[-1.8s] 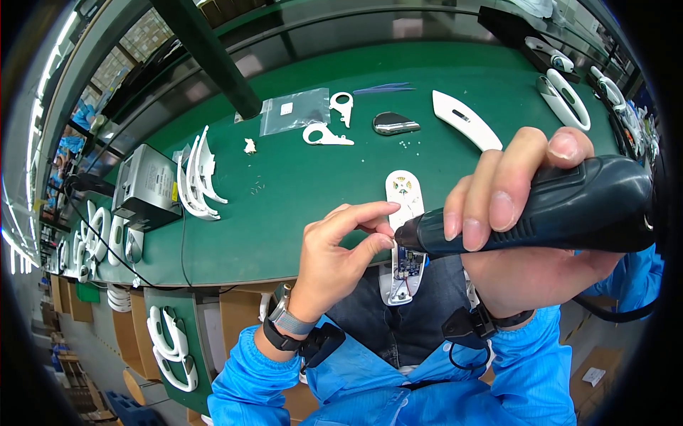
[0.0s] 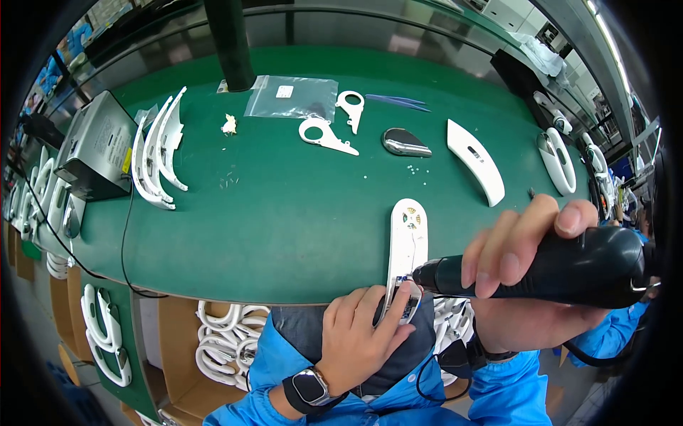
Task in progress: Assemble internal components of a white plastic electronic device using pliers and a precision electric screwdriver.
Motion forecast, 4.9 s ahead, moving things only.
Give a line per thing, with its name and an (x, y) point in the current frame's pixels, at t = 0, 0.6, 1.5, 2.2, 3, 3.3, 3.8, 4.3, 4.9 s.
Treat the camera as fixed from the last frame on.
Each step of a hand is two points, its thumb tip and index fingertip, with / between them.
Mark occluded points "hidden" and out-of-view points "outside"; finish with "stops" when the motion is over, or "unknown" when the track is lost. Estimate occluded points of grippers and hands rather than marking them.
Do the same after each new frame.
black electric screwdriver: (539, 271) (504, 295) (447, 323) (561, 210) (524, 213) stops
white plastic housing with circuit board: (407, 259) (409, 259) (412, 258) (404, 278) (384, 269) (382, 284) (382, 298) (363, 315) (362, 334)
blue cylindrical battery: hidden hidden hidden hidden (405, 290) (402, 295) (443, 289) (400, 293) (385, 298)
left hand: (403, 328)/(402, 290) (407, 328)/(405, 292) (410, 327)/(407, 290) (373, 346)/(371, 328) (371, 344)/(377, 320) (376, 358)/(380, 325) (364, 328)/(384, 322) (384, 361)/(384, 337) (347, 333)/(360, 323)
right hand: (622, 296)/(564, 199) (595, 330)/(540, 228) (564, 361)/(494, 236) (594, 202)/(579, 186) (440, 308)/(431, 300) (397, 311)/(401, 285) (441, 304)/(447, 277) (384, 338)/(400, 284) (370, 342)/(396, 279)

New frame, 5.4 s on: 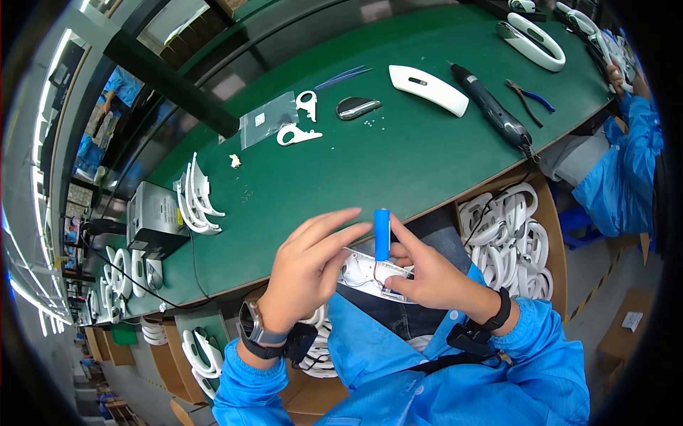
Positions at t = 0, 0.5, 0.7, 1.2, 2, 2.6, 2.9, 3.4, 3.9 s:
white plastic housing with circuit board: (374, 277) (374, 281) (377, 277) (371, 290) (383, 284) stops
blue cylindrical battery: (382, 234) (383, 259) (375, 252) (363, 282) (372, 276) (375, 276) (373, 280) (373, 277) (377, 282)
left hand: (344, 257)/(367, 236) (365, 267)/(381, 246) (359, 262)/(375, 241) (346, 285)/(353, 267) (350, 282)/(359, 269) (354, 284)/(359, 273) (353, 287)/(357, 277) (352, 284)/(355, 272) (355, 293)/(360, 280)
right hand: (389, 284)/(389, 212) (388, 288)/(377, 231) (387, 292)/(381, 232) (396, 302)/(382, 278) (409, 281)/(393, 265) stops

